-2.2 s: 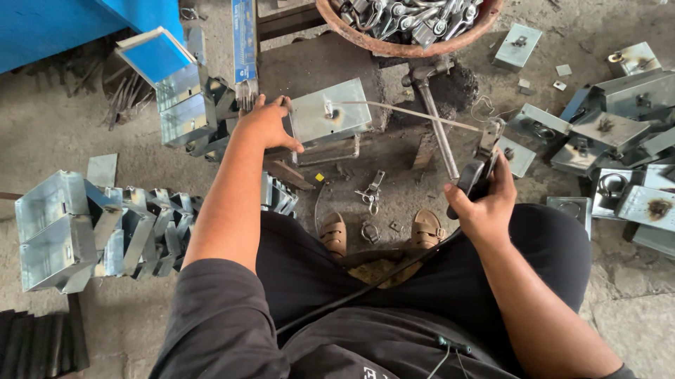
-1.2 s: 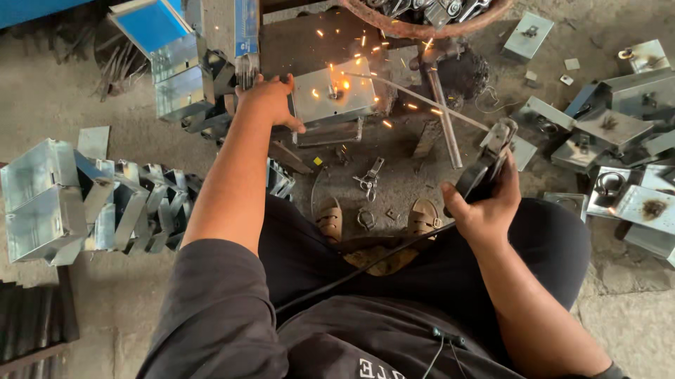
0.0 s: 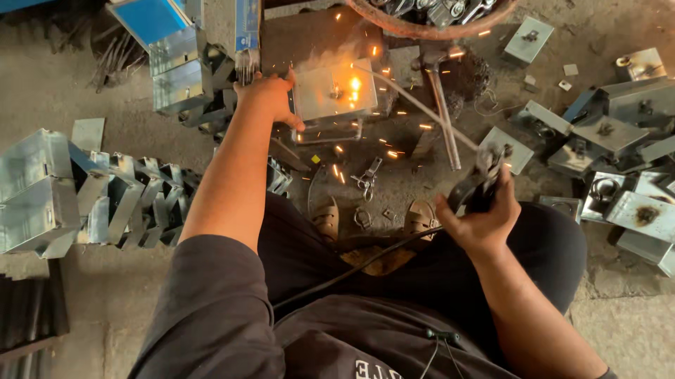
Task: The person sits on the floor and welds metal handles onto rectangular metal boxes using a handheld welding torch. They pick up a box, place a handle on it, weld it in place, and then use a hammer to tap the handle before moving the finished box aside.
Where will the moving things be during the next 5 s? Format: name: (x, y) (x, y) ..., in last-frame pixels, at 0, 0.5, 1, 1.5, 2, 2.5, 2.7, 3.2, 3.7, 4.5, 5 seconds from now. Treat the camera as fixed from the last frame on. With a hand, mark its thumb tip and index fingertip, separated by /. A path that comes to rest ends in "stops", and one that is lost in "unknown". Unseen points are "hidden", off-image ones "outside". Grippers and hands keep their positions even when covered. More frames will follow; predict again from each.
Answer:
welding torch with electrode: (480, 181) (459, 185) (464, 179) (477, 169) (474, 168) (484, 180) (502, 176) (384, 228) (304, 233) stops
left hand: (299, 134)/(290, 73) (298, 134)/(290, 69) (297, 135)/(289, 70) (296, 135)/(288, 73) (296, 135)/(288, 72) (295, 135)/(287, 71) (298, 134)/(287, 67) (338, 168)/(331, 139) (368, 234)/(384, 208) (373, 236)/(388, 214) (370, 239)/(385, 219)
right hand: (437, 196)/(490, 156) (427, 200)/(466, 158) (430, 199)/(474, 154) (447, 187)/(473, 156) (442, 187)/(468, 161) (460, 181)/(493, 151) (498, 175)/(520, 149) (371, 242)/(398, 205) (306, 248)/(306, 216) stops

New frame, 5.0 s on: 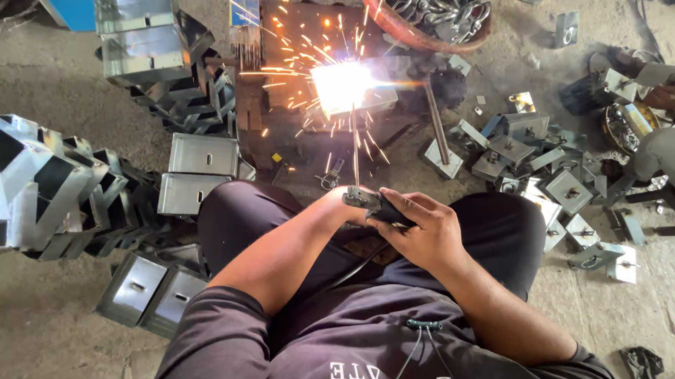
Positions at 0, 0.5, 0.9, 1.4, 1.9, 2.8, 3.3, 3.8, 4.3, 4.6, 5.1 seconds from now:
welding torch with electrode: (377, 205) (378, 206) (418, 194) (567, 217) (549, 279) (544, 248) stops
rectangular metal box: (353, 89) (353, 89) (353, 89) (353, 89) (366, 78) (544, 174) stops
rectangular metal box: (192, 195) (192, 195) (192, 195) (192, 195) (192, 195) (192, 195) (192, 195) (192, 195) (184, 191) (147, 184) (319, 121)
left hand: (381, 228)/(390, 210) (377, 228)/(385, 212) (371, 223)/(377, 200) (323, 131)/(305, 58) (345, 133)/(374, 73) (428, 205)/(433, 175) (215, 220)/(197, 214) (193, 247)/(181, 240) (205, 205)/(197, 201) (86, 182)/(82, 175) (272, 101)/(286, 93)
right hand: (373, 223)/(383, 187) (374, 225)/(383, 188) (415, 196)/(430, 171) (590, 214)/(571, 209) (549, 277)/(534, 281) (632, 318)/(620, 324) (498, 179)/(497, 183) (405, 165)/(408, 167) (398, 155)/(400, 157) (428, 135)/(430, 135) (441, 135)/(442, 132)

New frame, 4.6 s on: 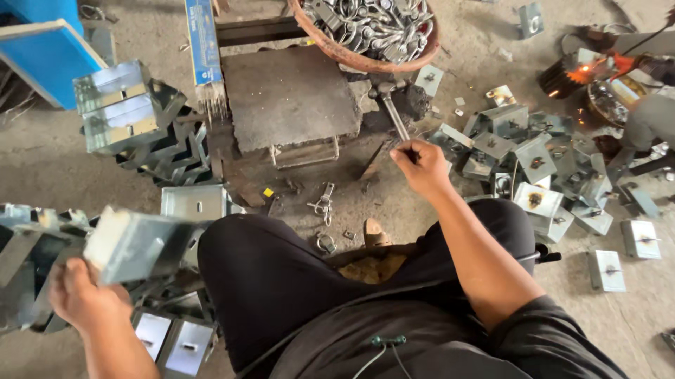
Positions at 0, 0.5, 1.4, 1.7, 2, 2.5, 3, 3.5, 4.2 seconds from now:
rectangular metal box: (139, 246) (292, 157) (331, 144) (306, 114) (306, 114) (306, 114) (306, 114) (314, 143) (314, 145)
metal ring handle: hidden hidden hidden hidden (412, 24) (375, 136) (352, 141) (310, 124) (307, 126)
steel hammer: (392, 113) (392, 113) (392, 113) (392, 113) (392, 113) (392, 113) (392, 113) (398, 116) (538, 102)
left hand: (78, 258)/(74, 252) (241, 150)/(254, 139) (372, 119)/(362, 107) (429, 43)/(408, 32) (424, 29)/(405, 37) (376, 113)/(379, 113) (343, 120)/(348, 125) (307, 105)/(306, 106) (301, 105)/(299, 108)
right hand: (392, 155)/(395, 154) (407, 152)/(408, 148) (399, 146)/(399, 139) (396, 139)/(397, 131) (414, 124)/(417, 114) (405, 129)/(397, 129) (371, 167)/(371, 158) (403, 146)/(409, 132) (526, 124)/(532, 94)

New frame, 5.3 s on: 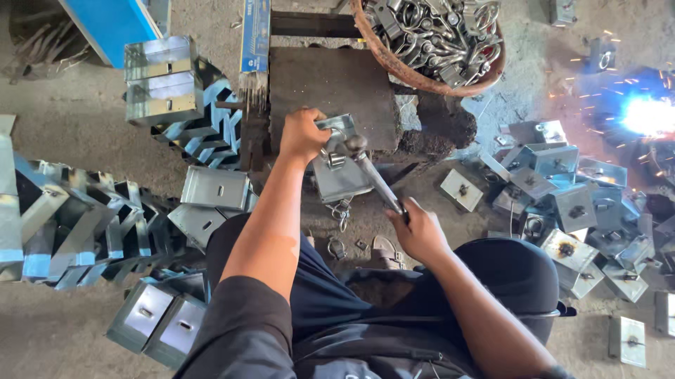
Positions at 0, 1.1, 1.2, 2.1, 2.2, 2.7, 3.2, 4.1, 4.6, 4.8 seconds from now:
welding torch with electrode: (564, 310) (564, 310) (569, 305) (617, 258) (616, 247) (484, 215) (457, 211) stops
rectangular metal box: (340, 161) (341, 115) stops
metal ring handle: (333, 151) (344, 110) (344, 108) (340, 103) stops
steel hammer: (374, 177) (438, 146) stops
left hand: (328, 130)/(324, 120) (339, 106)/(337, 96) (339, 102)/(336, 93) (334, 98)/(333, 92) (334, 98)/(333, 92) (333, 99)/(331, 94) stops
right hand: (392, 212)/(403, 209) (471, 169)/(482, 155) (514, 179)/(524, 167) (633, 256)/(621, 246) (644, 242)/(631, 233) (446, 222)/(483, 204) (422, 227)/(453, 205) stops

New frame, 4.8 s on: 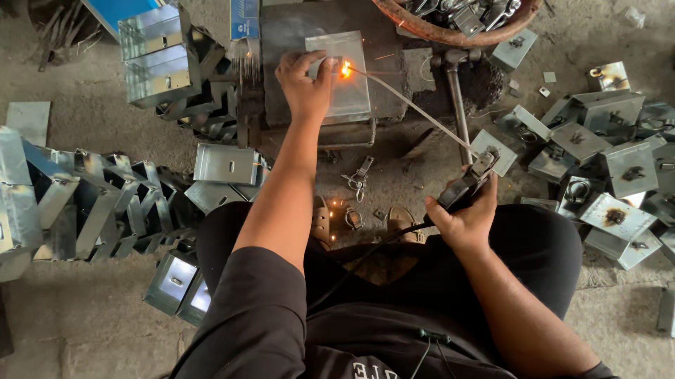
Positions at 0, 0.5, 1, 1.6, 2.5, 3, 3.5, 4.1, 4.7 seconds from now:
welding torch with electrode: (466, 183) (464, 183) (467, 185) (466, 185) (533, 175) (550, 190) (548, 189) (543, 174) (535, 170)
rectangular metal box: (340, 77) (339, 75) (343, 76) (343, 74) (344, 75) (339, 62) (348, 61) (351, 87) (354, 86)
metal ring handle: (336, 67) hidden hidden hidden (339, 63) (318, 61) (346, 83) (353, 81) hidden
left hand: (331, 59)/(325, 53) (331, 63)/(325, 59) (331, 61)/(325, 57) (332, 64)/(329, 56) (351, 95)/(302, 84) (341, 93)/(311, 89) (308, 114)/(370, 106) (315, 131)/(302, 59) (312, 132)/(301, 60)
right hand: (429, 200)/(466, 171) (427, 201)/(462, 172) (429, 203)/(464, 174) (429, 200)/(464, 173) (529, 171)/(537, 142) (547, 169)/(547, 156) (547, 168)/(553, 147) (496, 187)/(529, 145) (485, 187)/(512, 153)

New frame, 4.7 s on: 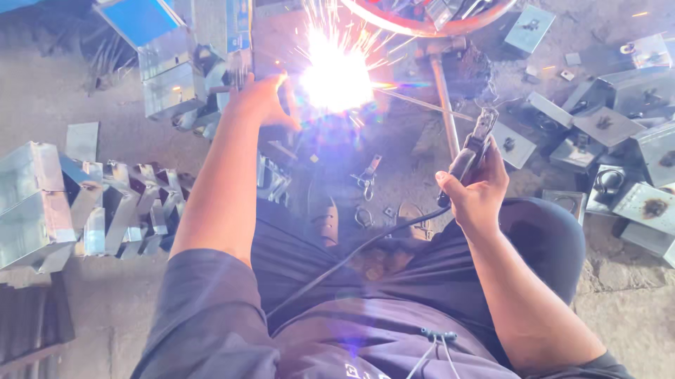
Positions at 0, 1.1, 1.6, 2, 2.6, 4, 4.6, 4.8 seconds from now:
welding torch with electrode: (471, 154) (472, 155) (481, 160) (326, 235) (287, 221) (285, 222) (528, 201) (619, 243)
left hand: (294, 133)/(281, 70) (297, 134)/(282, 68) (336, 140)/(320, 97) (387, 210)/(388, 193) (381, 207)/(385, 187) (377, 212)/(384, 185) (340, 190)/(343, 154) (313, 143)/(283, 76)
right hand: (441, 174)/(466, 140) (447, 174)/(474, 133) (476, 176)/(495, 130) (329, 250)/(333, 214) (292, 239)/(285, 205) (290, 241)/(287, 205) (588, 193)/(544, 175) (658, 239)/(623, 224)

